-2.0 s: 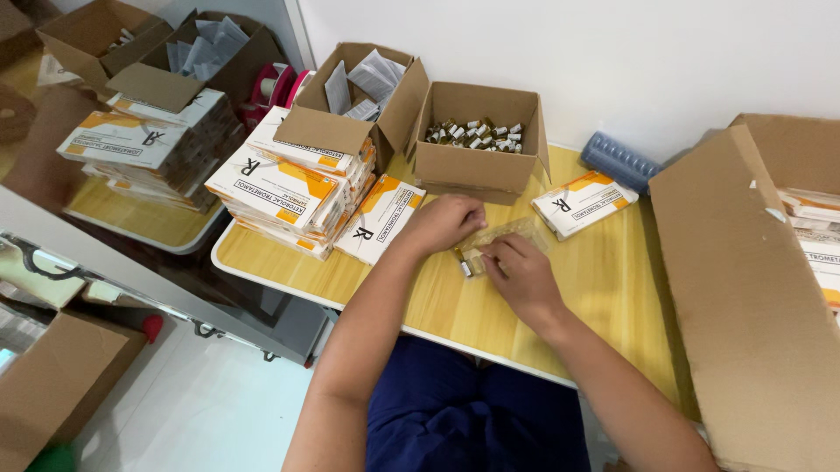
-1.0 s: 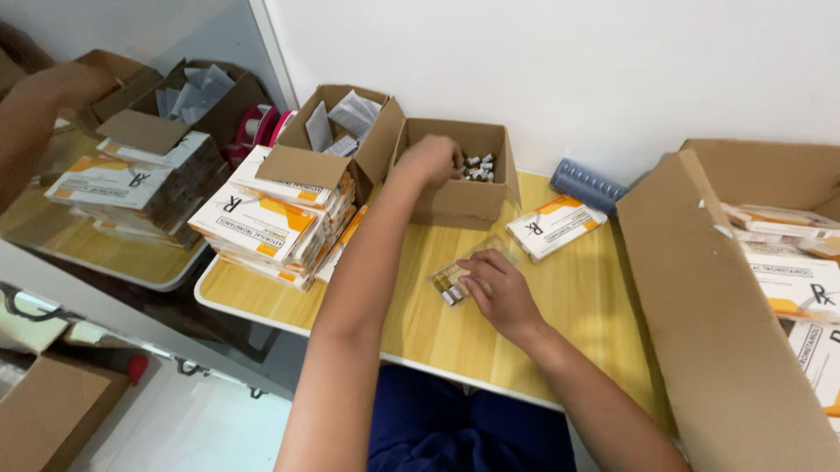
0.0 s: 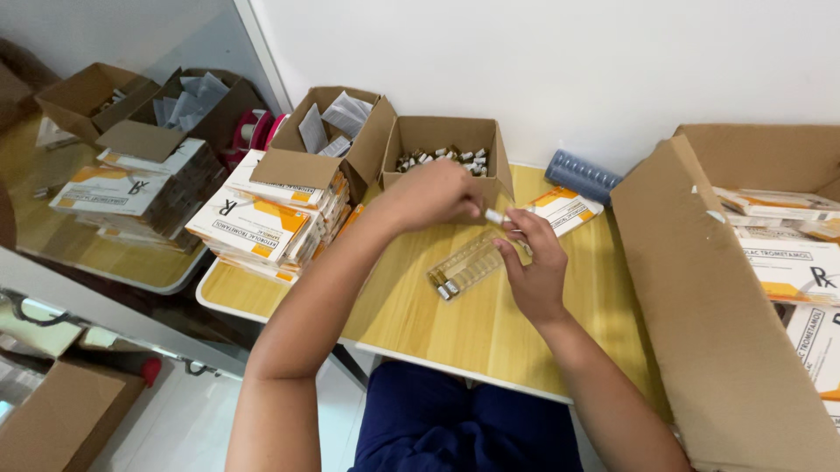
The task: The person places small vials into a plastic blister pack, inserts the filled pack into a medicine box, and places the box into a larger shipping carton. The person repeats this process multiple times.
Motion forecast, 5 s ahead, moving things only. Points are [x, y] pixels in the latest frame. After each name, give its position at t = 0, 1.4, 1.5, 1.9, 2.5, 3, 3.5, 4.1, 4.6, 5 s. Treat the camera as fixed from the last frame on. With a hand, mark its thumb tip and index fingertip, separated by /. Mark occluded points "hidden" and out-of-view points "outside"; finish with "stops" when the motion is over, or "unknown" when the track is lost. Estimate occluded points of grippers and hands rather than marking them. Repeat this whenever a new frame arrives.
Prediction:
amber vial with white label: [496, 218] [459, 271] stops
amber vial with white label: hidden hidden hidden [497, 195] [464, 269] stops
amber vial with white label: hidden hidden hidden hidden hidden hidden hidden hidden [492, 235] [478, 266]
left hand: [472, 215]/[472, 211] [435, 171]/[435, 165] [436, 169]/[432, 161] [493, 183]/[488, 188] [460, 297]/[446, 256] [435, 163]/[432, 158] [436, 183]/[433, 178] [439, 186]/[445, 187] [492, 224]/[491, 222] [472, 296]/[451, 231]
right hand: [498, 239]/[509, 213] [460, 279]/[462, 272] [465, 273]/[465, 266] [496, 242]/[508, 218] [468, 275]/[464, 267] [466, 273]/[464, 256] [472, 270]/[471, 262] [475, 266]/[476, 260] [490, 248]/[502, 220] [476, 273]/[475, 259]

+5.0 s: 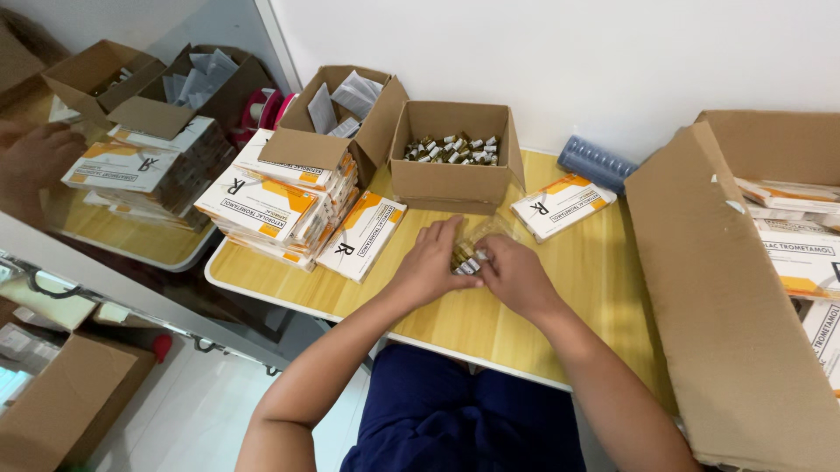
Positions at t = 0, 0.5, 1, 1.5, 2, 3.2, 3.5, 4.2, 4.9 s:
left hand: [476, 284]/[455, 218] [471, 238]/[465, 202] [441, 165]/[443, 159] [445, 170]/[452, 165] [449, 156]/[445, 150] [463, 294]/[473, 224] [456, 286]/[469, 220] [438, 142]/[435, 137] [437, 136]/[438, 134]
right hand: [480, 262]/[479, 247] [477, 267]/[477, 257] [476, 258]/[476, 239] [476, 258]/[477, 245] [484, 252]/[486, 240] [482, 259]/[484, 255] [485, 263]/[480, 253] [467, 166]/[468, 158] [461, 148]/[465, 146]

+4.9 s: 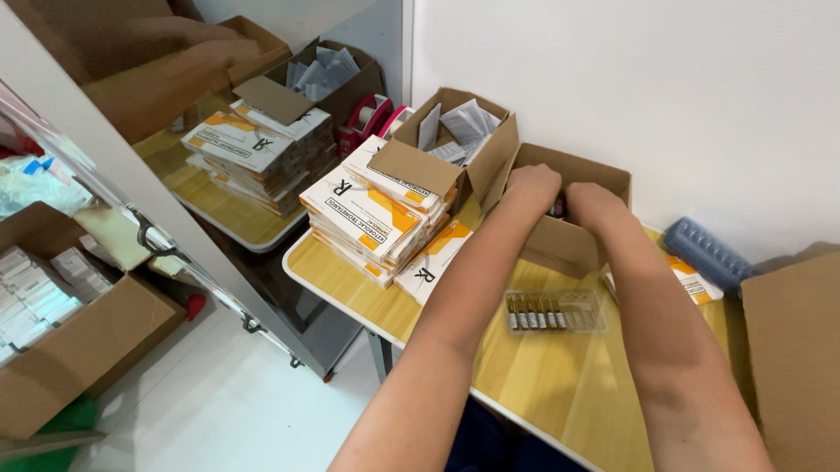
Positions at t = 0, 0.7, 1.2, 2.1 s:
amber vial with white label: hidden hidden [560, 183] [609, 288]
amber vial with white label: hidden [562, 197] [594, 195] [587, 327]
left hand: [548, 197]/[547, 194] [565, 173]/[561, 171] [549, 171]/[550, 168] [624, 272]/[620, 269]
right hand: [567, 214]/[570, 213] [570, 196]/[576, 189] [604, 181]/[606, 175] [616, 302]/[621, 289]

